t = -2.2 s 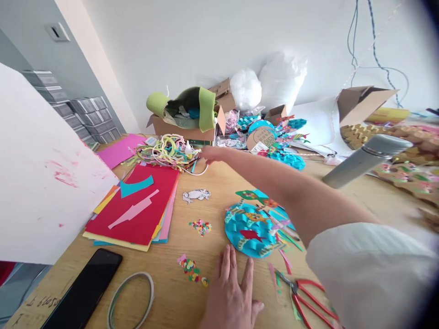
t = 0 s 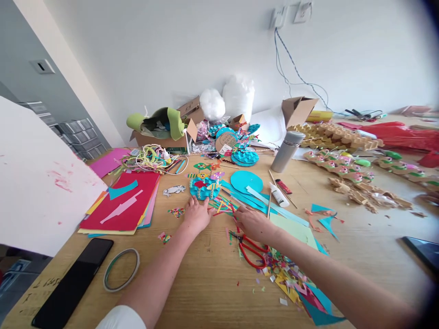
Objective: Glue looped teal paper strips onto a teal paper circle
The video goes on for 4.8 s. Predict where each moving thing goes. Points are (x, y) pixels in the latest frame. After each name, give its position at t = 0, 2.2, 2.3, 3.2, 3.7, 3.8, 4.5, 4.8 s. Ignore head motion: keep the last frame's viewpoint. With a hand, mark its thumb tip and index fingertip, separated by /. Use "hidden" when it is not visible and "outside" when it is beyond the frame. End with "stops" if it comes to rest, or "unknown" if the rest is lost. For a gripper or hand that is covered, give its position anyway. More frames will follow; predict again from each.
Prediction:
teal looped paper craft with fish: (204, 186) hidden hidden (203, 166) stops
red-handled scissors: (251, 249) (251, 249) (251, 249) (251, 249) (247, 246) (247, 245) (232, 243) (201, 260)
right hand: (238, 222)/(236, 221) (236, 219)/(236, 221) (236, 219)/(235, 220) (241, 216)/(240, 213) (253, 249)/(252, 248) (256, 248)/(253, 248) (234, 244)/(231, 241) (207, 260)/(206, 260)

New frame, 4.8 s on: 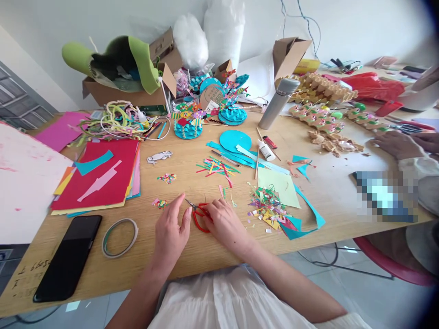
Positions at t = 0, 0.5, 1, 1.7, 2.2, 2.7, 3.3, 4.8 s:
light green paper sheet: (278, 187) (278, 187) (278, 187) (278, 187) (278, 187) (280, 181) (246, 176) hidden
left hand: (189, 209)/(187, 196) (191, 213)/(193, 201) (190, 215)/(193, 203) (193, 215)/(197, 204) (194, 215)/(198, 205) (192, 212)/(197, 203) (194, 209)/(189, 193) unknown
right hand: (205, 215)/(204, 215) (222, 217)/(221, 208) (217, 199)/(220, 195) (232, 231)/(231, 218) (279, 181)/(276, 174) (277, 176)/(277, 173) (256, 174)/(259, 180) (272, 150)/(275, 153)

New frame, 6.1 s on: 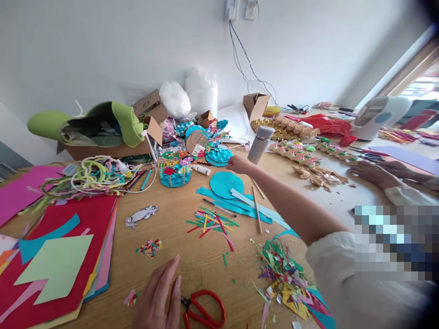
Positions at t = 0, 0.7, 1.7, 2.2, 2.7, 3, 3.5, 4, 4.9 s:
long wooden skewer: (258, 188) (258, 188) (277, 184) (280, 190) stops
pile of colorful paper scraps: (281, 272) (281, 272) (281, 272) (281, 272) (281, 272) (281, 272) (281, 272) (291, 279) (345, 264)
curved teal paper offcut: (317, 306) (317, 306) (317, 306) (317, 306) (317, 306) (317, 306) (317, 306) (317, 306) (384, 291)
small triangular teal paper scraps: hidden hidden hidden (311, 207) (337, 250) (376, 279) stops
left hand: (176, 280)/(180, 260) (179, 282)/(184, 263) (183, 283)/(186, 265) (187, 286)/(188, 267) (192, 287)/(193, 269) (188, 284)/(192, 269) stops
right hand: (225, 169)/(229, 169) (258, 181)/(262, 178) (284, 191)/(278, 187) (300, 203)/(299, 198) (329, 244)/(317, 238) (296, 257)/(286, 233) (270, 276)/(268, 240) (238, 314)/(235, 264) (290, 256)/(293, 228)

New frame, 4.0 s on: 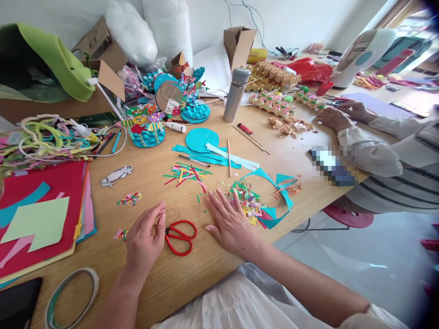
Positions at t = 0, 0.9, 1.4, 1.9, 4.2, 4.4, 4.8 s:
teal paper circle: (202, 140) (202, 140) (202, 140) (202, 140) hidden (204, 129) (194, 177)
pile of colorful paper scraps: (247, 201) (285, 183) stops
curved teal paper offcut: (280, 203) (307, 194) (316, 195) stops
left hand: (163, 216)/(167, 205) (163, 215)/(166, 205) (163, 216)/(166, 204) (165, 215)/(167, 204) (159, 215)/(162, 204) (158, 215)/(162, 204) (153, 215)/(150, 197)
right hand: (207, 228)/(205, 199) (251, 188)/(257, 169) (240, 191)/(241, 171) (252, 221)/(247, 194) unknown

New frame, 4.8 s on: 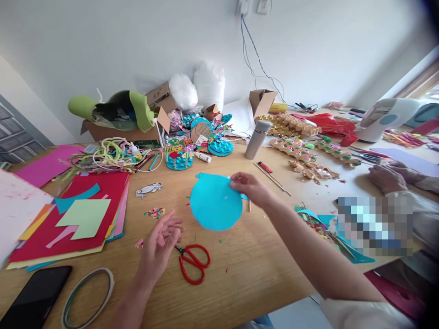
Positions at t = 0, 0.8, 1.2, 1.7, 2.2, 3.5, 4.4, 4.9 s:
short wooden stick: (249, 205) (250, 194) (256, 185) (254, 181) (251, 175) stops
teal paper circle: (216, 202) (199, 252) (199, 250) (198, 247) (198, 247) (198, 247) (197, 247) (180, 233)
bunch of teal paper strips: (235, 188) (235, 188) (235, 188) (235, 188) (216, 180) (253, 182) (246, 178) (230, 166)
left hand: (178, 228)/(176, 212) (184, 234)/(186, 220) (184, 234)/(185, 221) (184, 231)/(183, 221) (183, 231)/(183, 220) (183, 231)/(182, 220) (183, 231)/(182, 220) (164, 222)/(162, 211)
right hand: (229, 183)/(232, 180) (245, 188)/(248, 186) (249, 182)/(251, 180) (231, 174)/(231, 168) (223, 185)/(217, 180) (271, 193)/(270, 190) (252, 171)/(251, 172) (232, 173)/(232, 166)

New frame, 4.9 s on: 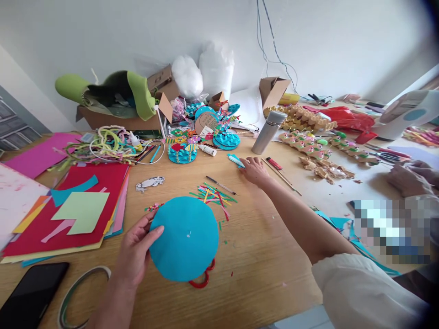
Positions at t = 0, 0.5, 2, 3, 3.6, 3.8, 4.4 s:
teal paper circle: (184, 238) (153, 218) stops
bunch of teal paper strips: (238, 162) (255, 178) stops
pen: (221, 186) (216, 179) (184, 179) stops
bunch of thin multicolored paper strips: (213, 196) (213, 196) (223, 194) (240, 189) (230, 185) stops
left hand: (166, 224)/(164, 209) (130, 216)/(124, 209) (127, 216)/(122, 212) (131, 217)/(126, 214) stops
right hand: (239, 168)/(238, 161) (221, 182)/(222, 183) (210, 183)/(212, 183) (229, 227)/(223, 205) (228, 193)/(229, 181) (237, 188)/(237, 180) (235, 190)/(233, 181)

